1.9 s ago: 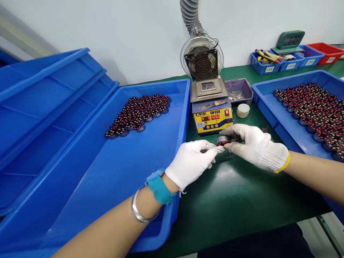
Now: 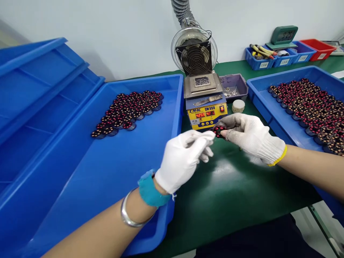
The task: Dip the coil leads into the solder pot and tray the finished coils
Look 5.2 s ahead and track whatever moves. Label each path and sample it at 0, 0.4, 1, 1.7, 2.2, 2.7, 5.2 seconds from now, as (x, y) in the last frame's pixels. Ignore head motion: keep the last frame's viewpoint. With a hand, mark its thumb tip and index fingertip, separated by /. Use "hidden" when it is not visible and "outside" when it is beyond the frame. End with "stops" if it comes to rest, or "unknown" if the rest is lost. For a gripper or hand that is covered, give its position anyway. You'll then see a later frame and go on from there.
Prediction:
round black coil with red and copper windings: (219, 131) (215, 90) (199, 69) (188, 82) (195, 67) (199, 68) (274, 109)
left hand: (210, 136)/(211, 140) (214, 132)/(210, 145) (216, 138)/(211, 149) (201, 121)/(199, 116) (205, 124)/(203, 120) (207, 126)/(206, 120) unknown
right hand: (221, 134)/(219, 125) (218, 93)/(213, 84) (201, 72)/(200, 66) (189, 83)/(190, 77) (195, 70)/(193, 62) (197, 71)/(198, 65) (272, 109)/(259, 100)

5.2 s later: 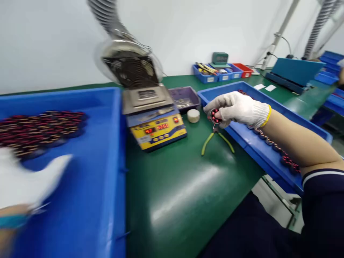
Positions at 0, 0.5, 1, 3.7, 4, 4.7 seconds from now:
round black coil with red and copper windings: (216, 115) (276, 150) hidden hidden hidden hidden
right hand: (214, 115)/(203, 110) (278, 152)/(273, 149) (227, 147)/(221, 132) unknown

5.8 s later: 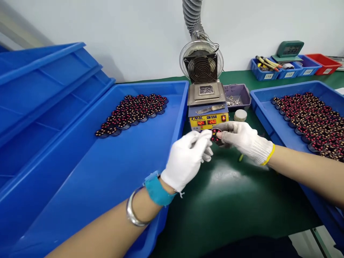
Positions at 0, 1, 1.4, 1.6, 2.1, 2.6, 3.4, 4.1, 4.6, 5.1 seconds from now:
round black coil with red and copper windings: (216, 135) (215, 134) (213, 134) (215, 134) (219, 134) (220, 130) (207, 79) (189, 106) (199, 121) (202, 114)
left hand: (211, 134)/(207, 146) (229, 149)/(223, 145) (230, 147)/(224, 151) (222, 145)/(222, 152) (213, 139)/(210, 150) (217, 142)/(218, 150) (223, 162)/(214, 169) (199, 126)/(195, 117) (198, 131)/(198, 126) (205, 137)/(203, 132)
right hand: (216, 134)/(214, 129) (217, 136)/(214, 125) (216, 136)/(213, 125) (217, 135)/(215, 123) (221, 137)/(218, 122) (223, 132)/(221, 118) (207, 83)/(205, 75) (188, 104)/(189, 94) (196, 120)/(195, 120) (201, 113)/(201, 105)

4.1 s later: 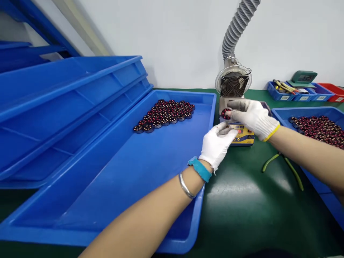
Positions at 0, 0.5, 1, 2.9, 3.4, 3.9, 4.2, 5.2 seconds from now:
round black coil with red and copper windings: (226, 114) (235, 128) (235, 122) outside hidden hidden hidden hidden
round black coil with red and copper windings: hidden hidden hidden hidden hidden hidden (243, 142) (238, 148)
left hand: (238, 131)/(230, 124) (234, 136)/(232, 132) (239, 142)/(237, 138) unknown
right hand: (228, 113)/(227, 104) (234, 126)/(232, 126) (236, 121)/(234, 115) outside outside (239, 150)/(233, 131) (244, 148)/(239, 136) (248, 152)/(244, 139)

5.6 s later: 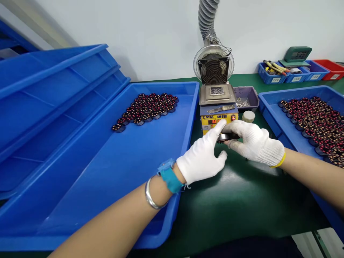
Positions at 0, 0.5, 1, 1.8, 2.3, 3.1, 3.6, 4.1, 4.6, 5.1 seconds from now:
round black coil with red and copper windings: (224, 137) (229, 127) (225, 131) (227, 129) (229, 74) (221, 76) (222, 72) (220, 75) (222, 75) (223, 74)
left hand: (224, 150)/(225, 120) (226, 153)/(223, 158) (227, 137)/(222, 146) (224, 135)/(213, 144) (231, 152)/(217, 159) (230, 154)/(218, 160) stops
right hand: (231, 141)/(220, 131) (232, 129)/(228, 122) (227, 131)/(224, 126) (228, 131)/(224, 125) (229, 79)/(228, 73) (221, 79)/(221, 76) (224, 80)/(223, 75) (225, 82)/(223, 76) (225, 78)/(222, 74) (225, 77)/(223, 74)

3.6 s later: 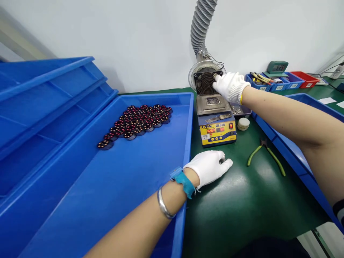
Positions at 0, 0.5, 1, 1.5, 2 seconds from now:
round black coil with red and copper windings: (217, 84) (215, 87) (217, 86) (219, 86) (230, 91)
right hand: (219, 91)/(218, 86) (220, 92)/(217, 87) (220, 90)/(217, 86) (220, 89)/(218, 86) (229, 91)/(227, 83)

